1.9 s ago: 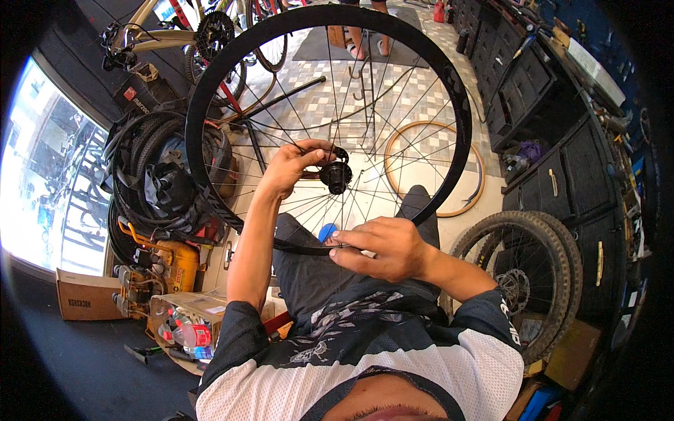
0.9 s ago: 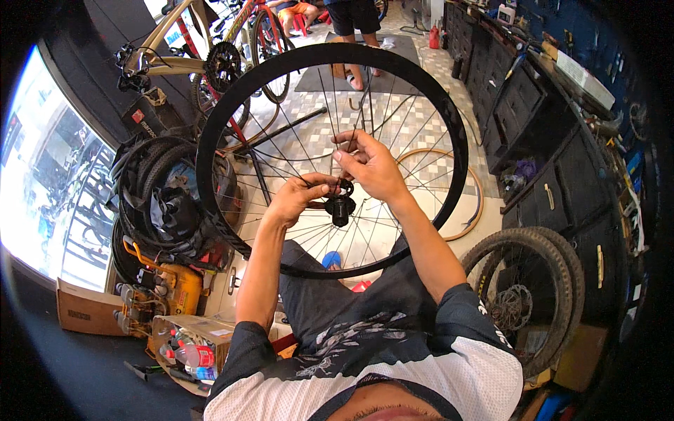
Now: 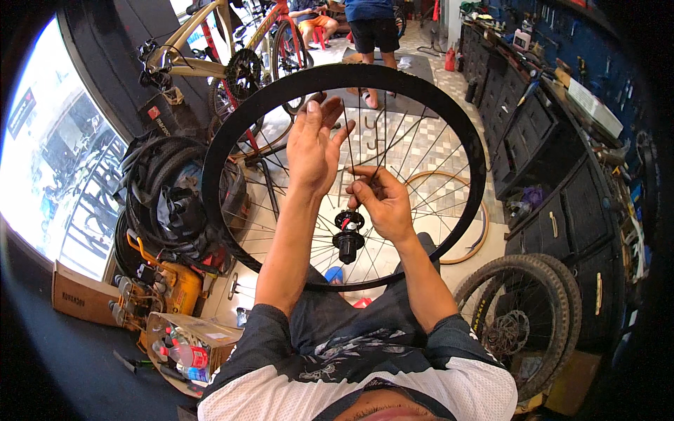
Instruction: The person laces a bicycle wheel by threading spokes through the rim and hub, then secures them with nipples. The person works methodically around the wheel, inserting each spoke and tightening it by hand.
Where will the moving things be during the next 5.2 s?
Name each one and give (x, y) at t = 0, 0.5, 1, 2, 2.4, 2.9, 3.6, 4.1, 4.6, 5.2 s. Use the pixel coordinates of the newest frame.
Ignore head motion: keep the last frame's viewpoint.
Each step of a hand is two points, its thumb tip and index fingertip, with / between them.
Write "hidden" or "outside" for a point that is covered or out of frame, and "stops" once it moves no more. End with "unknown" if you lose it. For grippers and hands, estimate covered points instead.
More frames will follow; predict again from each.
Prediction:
left hand: (307, 104)/(323, 95) (312, 95)/(322, 96) (318, 97)/(326, 99) (316, 98)/(326, 100) (317, 99)/(327, 100) (321, 98)/(324, 99) (323, 99)/(324, 101) (322, 97)/(328, 103) (317, 101)/(325, 102) (315, 108)/(324, 104)
right hand: (354, 186)/(351, 168) (347, 182)/(344, 159) stops

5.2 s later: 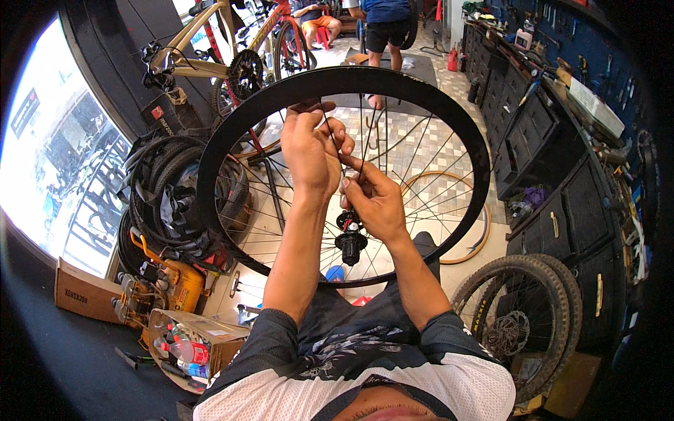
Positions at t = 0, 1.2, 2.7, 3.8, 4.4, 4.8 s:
thin black spoke: (339, 160) (339, 159) (386, 163) (388, 169) (389, 164) (387, 163)
left hand: (312, 108)/(320, 104) (313, 113)/(319, 101) (390, 100)/(392, 106) (396, 107)/(395, 114) (401, 107)/(400, 111) (397, 106)/(396, 108)
right hand: (345, 184)/(342, 161) (353, 179)/(351, 168) (377, 183)/(388, 148) (375, 187)/(384, 156) stops

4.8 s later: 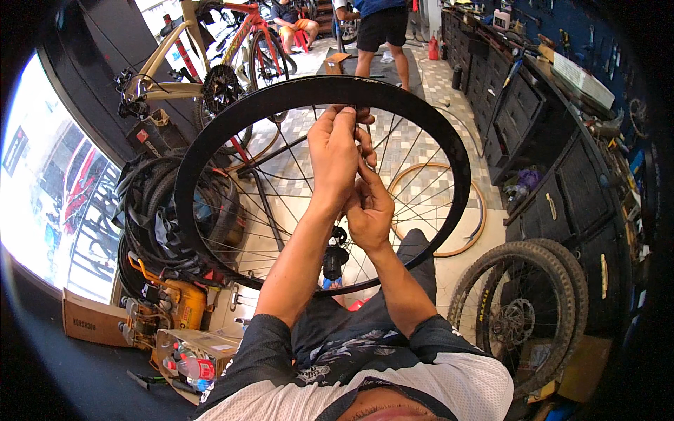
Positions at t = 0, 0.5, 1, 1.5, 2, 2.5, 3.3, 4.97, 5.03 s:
black bicycle wheel with hub: (335, 239) (333, 238) (334, 238) (335, 238) (334, 238) (333, 235) (333, 233) (326, 224) (326, 224)
left hand: (358, 108)/(358, 110) (357, 109)/(360, 110) (347, 104)/(359, 107) (351, 107)/(361, 110) (355, 107)/(365, 111) (358, 107)/(363, 109) (354, 104)/(359, 112) (313, 222)/(313, 219) (312, 225)/(317, 223)
right hand: (343, 192)/(352, 161) (340, 193)/(352, 155) (342, 193)/(353, 155) (340, 192)/(353, 153) (339, 191)/(353, 152) (338, 188)/(350, 150) (335, 187)/(347, 150) (456, 195)/(440, 202) (461, 175)/(449, 187)

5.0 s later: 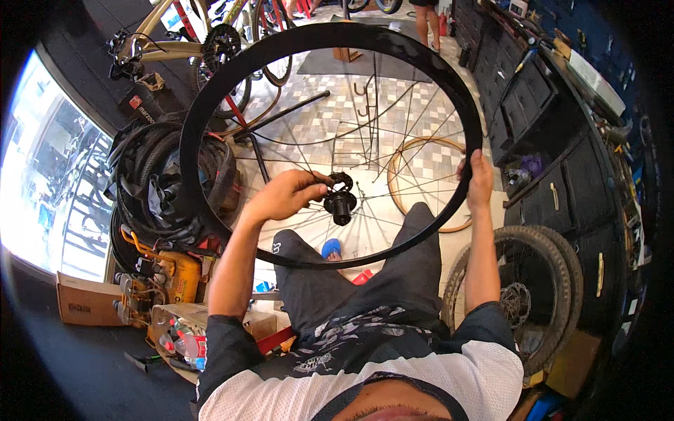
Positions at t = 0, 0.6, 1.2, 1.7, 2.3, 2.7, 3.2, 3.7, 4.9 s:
left hand: (324, 190)/(328, 187) (337, 184)/(334, 192) (335, 187)/(323, 200) stops
right hand: (478, 150)/(464, 160) (487, 114)/(477, 115) (388, 135)/(386, 122) (372, 142)/(370, 132) (322, 122)/(329, 109) (321, 135)/(338, 140) (309, 115)/(316, 102) (310, 118)/(318, 112) (373, 104)/(375, 100)

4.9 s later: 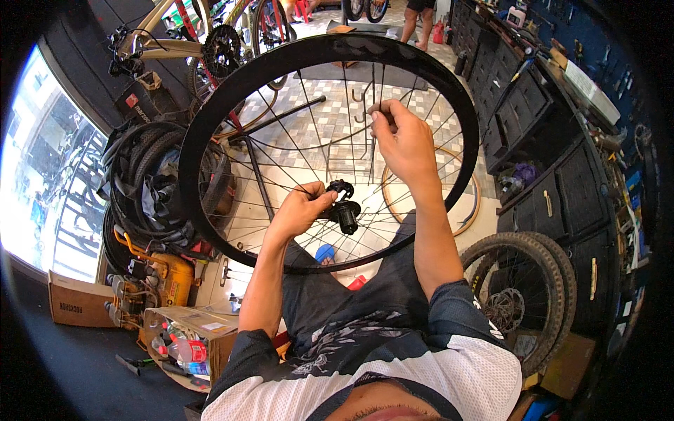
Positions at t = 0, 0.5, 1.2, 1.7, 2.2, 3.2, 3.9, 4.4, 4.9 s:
right hand: (375, 116)/(377, 112) (369, 143)/(362, 141) (363, 141)/(366, 140) (367, 155)/(372, 151) (325, 135)/(332, 115) (316, 138)/(335, 135) (333, 147)/(338, 140) (333, 149)/(335, 139) (328, 156)/(350, 150)

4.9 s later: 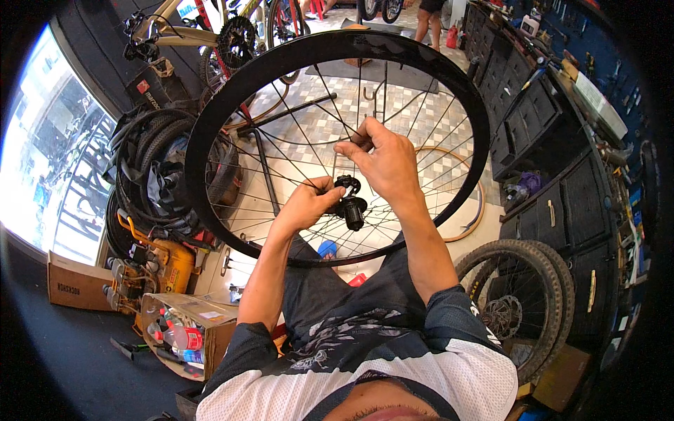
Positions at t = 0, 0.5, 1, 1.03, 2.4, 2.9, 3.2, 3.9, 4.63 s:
thin black spoke: hidden hidden hidden hidden (370, 168) (383, 197) (389, 218) (368, 234) (366, 234)
left hand: (346, 189)/(329, 202) (345, 190)/(331, 202) (343, 190)/(330, 204) (343, 190)/(330, 203) (343, 190)/(329, 203) (344, 190)/(331, 202) (344, 186)/(339, 192) (339, 180)/(340, 186) (339, 184)/(342, 185)
right hand: (339, 149)/(360, 145) (353, 146)/(351, 142) (351, 158)/(354, 148) (351, 158)/(355, 148) (355, 168)/(351, 160) (385, 180)/(384, 173) (415, 239)/(409, 213) (388, 266)/(376, 238) (385, 268)/(372, 240)

